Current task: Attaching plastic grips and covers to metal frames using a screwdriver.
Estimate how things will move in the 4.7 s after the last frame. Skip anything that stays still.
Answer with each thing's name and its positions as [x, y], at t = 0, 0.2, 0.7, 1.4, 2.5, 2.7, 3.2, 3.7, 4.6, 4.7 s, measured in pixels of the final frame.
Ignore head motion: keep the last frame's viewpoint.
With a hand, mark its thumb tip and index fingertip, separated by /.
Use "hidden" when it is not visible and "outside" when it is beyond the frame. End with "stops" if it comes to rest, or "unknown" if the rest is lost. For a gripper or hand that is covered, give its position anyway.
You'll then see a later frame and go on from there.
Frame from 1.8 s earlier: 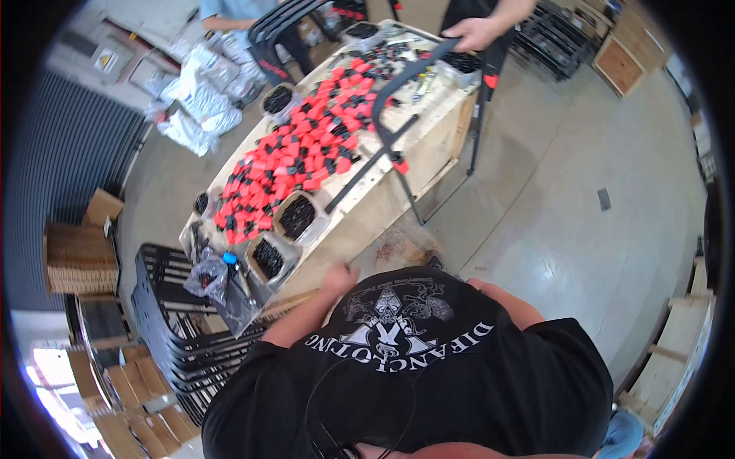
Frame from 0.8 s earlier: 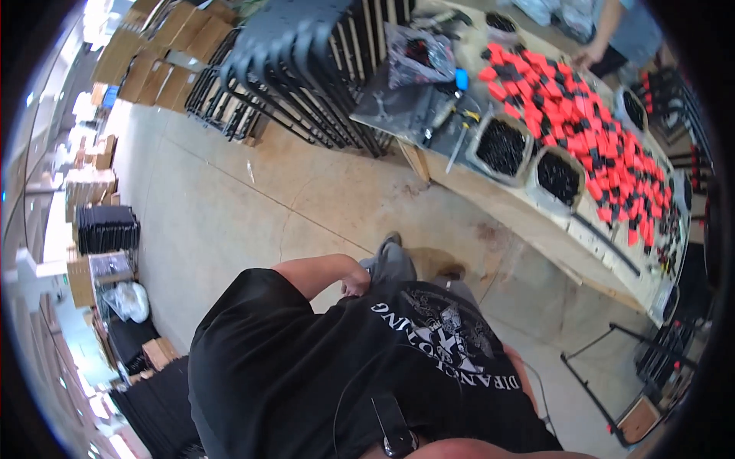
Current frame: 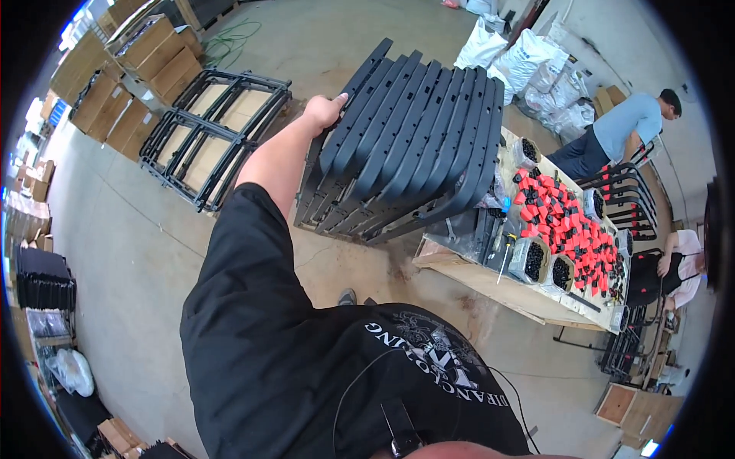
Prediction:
black U-shaped metal frame: [350, 98] [308, 97] [226, 194] [290, 344] [518, 318] [531, 303] [535, 275] [535, 275] [522, 272] [522, 267]
left hand: [345, 95]/[337, 113] [285, 76]/[276, 92] [211, 253]/[209, 263] [366, 333]/[377, 343] [464, 311]/[457, 320] [510, 282]/[501, 283] [452, 288]/[437, 284] [423, 382]/[424, 385] [449, 259]/[441, 252] [446, 256]/[437, 251]
right hand: [464, 368]/[470, 363] [459, 370]/[467, 363] [475, 363]/[484, 351] [501, 367]/[507, 349] [579, 327]/[582, 324] [586, 318]/[590, 310] [500, 367]/[499, 374] [500, 413]/[493, 415] [513, 303]/[519, 299] [516, 298]/[516, 298]

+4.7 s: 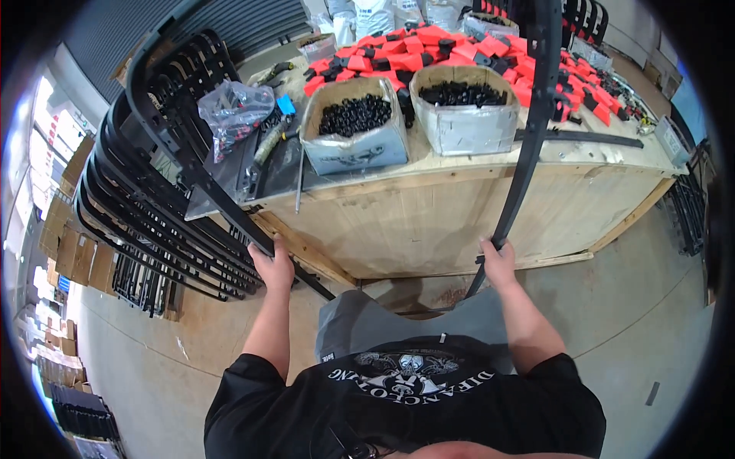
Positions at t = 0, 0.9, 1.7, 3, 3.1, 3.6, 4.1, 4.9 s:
black U-shaped metal frame: [362, 155] [355, 141] [348, 157] [368, 119] [371, 117] [374, 116] [357, 113] [341, 136]
left hand: [279, 237]/[268, 238] [154, 48]/[139, 35] outside outside outside outside outside outside
right hand: [481, 239]/[484, 240] [476, 236]/[478, 244] [495, 278]/[505, 273] [492, 288]/[499, 284] [490, 288]/[497, 284] [488, 288]/[495, 285] [468, 262]/[474, 252] [448, 97]/[448, 94]

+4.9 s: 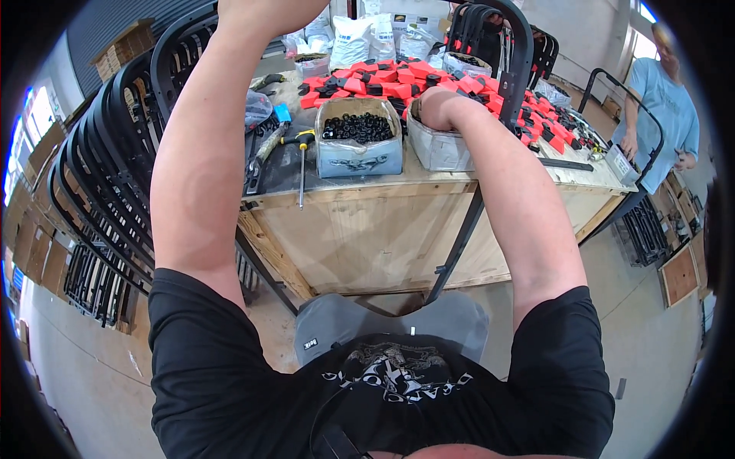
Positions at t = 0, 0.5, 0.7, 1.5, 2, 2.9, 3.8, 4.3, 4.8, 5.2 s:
black bolt: hidden hidden hidden hidden hidden [442, 294] [439, 329] [439, 330] [444, 307] [461, 306]
small black nut: hidden hidden hidden hidden hidden hidden hidden [356, 122] [429, 210] [483, 290]
left hand: outside outside outside outside outside [366, 121]/[360, 102] [352, 138]/[354, 128] [351, 140]/[353, 131] [452, 240]/[461, 232] [485, 279]/[488, 263]
right hand: [432, 124]/[431, 122] [424, 124]/[427, 124] [424, 113]/[439, 112] [433, 111]/[436, 114] [426, 113]/[429, 111] [446, 285]/[438, 291] [439, 313]/[435, 317] [439, 315]/[435, 318] [453, 292]/[441, 298] [463, 291]/[460, 301]

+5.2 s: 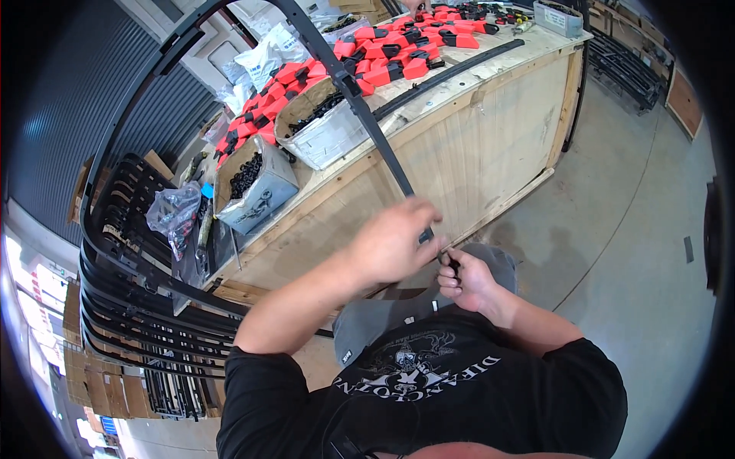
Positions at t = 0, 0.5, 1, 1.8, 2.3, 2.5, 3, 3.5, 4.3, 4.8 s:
red and black plastic grip: hidden hidden [420, 55] [370, 256] [192, 217] [190, 235] [364, 278] [367, 250] [377, 115] [371, 109]
red and black plastic grip: hidden hidden hidden [329, 211] [213, 218] [213, 227] stops
black bolt: [454, 266] [472, 289] [482, 293] [478, 285] [452, 286] [458, 283] [424, 266] [406, 235] [398, 82] [378, 75]
left hand: [438, 240]/[436, 220] [424, 77]/[399, 66] [423, 64]/[397, 63] [370, 277]/[339, 257] [185, 210]/[190, 210] [189, 227]/[191, 231] [362, 282]/[351, 277] [380, 258]/[372, 231] [385, 123]/[361, 108] [378, 116]/[357, 106]
right hand: [450, 250]/[449, 263] [465, 274]/[468, 284] [476, 277]/[480, 287] [470, 269]/[473, 276] [442, 273]/[447, 280] [449, 272]/[452, 279] [418, 253]/[416, 263] [408, 225]/[404, 231] [415, 76]/[408, 76] [389, 66]/[381, 65]

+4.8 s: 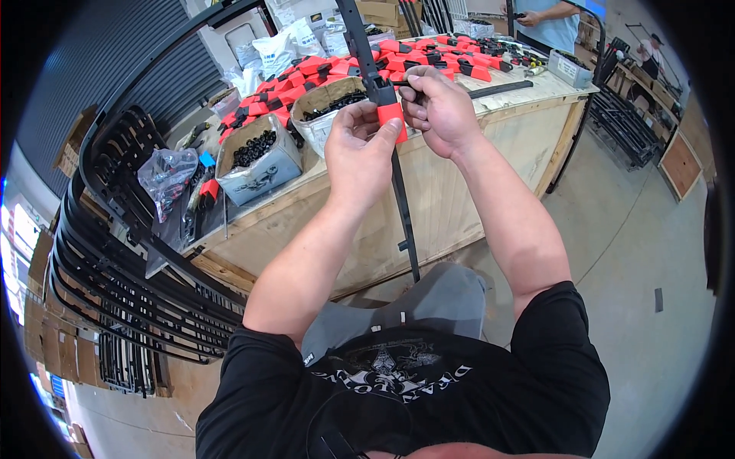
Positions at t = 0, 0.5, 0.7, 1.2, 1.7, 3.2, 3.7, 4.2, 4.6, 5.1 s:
red and black plastic grip: [389, 112] [389, 111] [390, 108] [387, 108] [384, 108] [387, 123] [387, 123] [387, 123] [387, 123] [384, 98]
small black nut: hidden hidden hidden hidden hidden [448, 284] [408, 259] [410, 245] [406, 231] [362, 90]
left hand: [395, 119]/[378, 107] [394, 117]/[378, 108] [394, 116]/[378, 105] [393, 117]/[377, 106] [390, 136]/[367, 120] [228, 135]/[226, 128] [401, 263]/[411, 240] [404, 257]/[410, 241] [403, 239]/[405, 223] [355, 84]/[351, 95]
right hand: [414, 78]/[407, 76] [412, 72]/[406, 70] [412, 70]/[406, 70] [399, 69]/[399, 75] [427, 70]/[404, 98] [445, 262]/[447, 276] [423, 222]/[403, 230] [419, 223]/[406, 233] [416, 227]/[409, 231] [373, 109]/[390, 79]

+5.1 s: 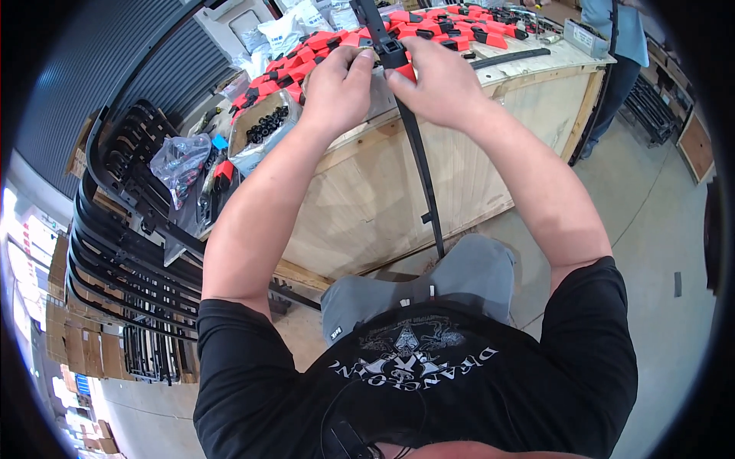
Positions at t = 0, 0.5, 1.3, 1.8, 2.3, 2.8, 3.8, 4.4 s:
red and black plastic grip: [399, 64] [399, 64] [400, 65] [401, 66] [409, 74] [415, 75] stops
red and black plastic grip: [223, 174] [223, 174] [223, 174] [223, 174] [223, 174] [227, 168] [367, 246] [388, 246]
left hand: [367, 52]/[364, 64] [372, 46]/[379, 70] [362, 48]/[371, 60] [378, 48]/[392, 69] [365, 61]/[350, 49] [229, 175]/[216, 174] [372, 237]/[362, 236] [372, 260]/[367, 245]
right hand: [388, 75]/[403, 45] [395, 77]/[412, 56] [393, 77]/[408, 53] [394, 78]/[407, 47] [405, 80]/[415, 47] [430, 234]/[428, 235] [359, 276]/[361, 254] [388, 233]/[362, 242]

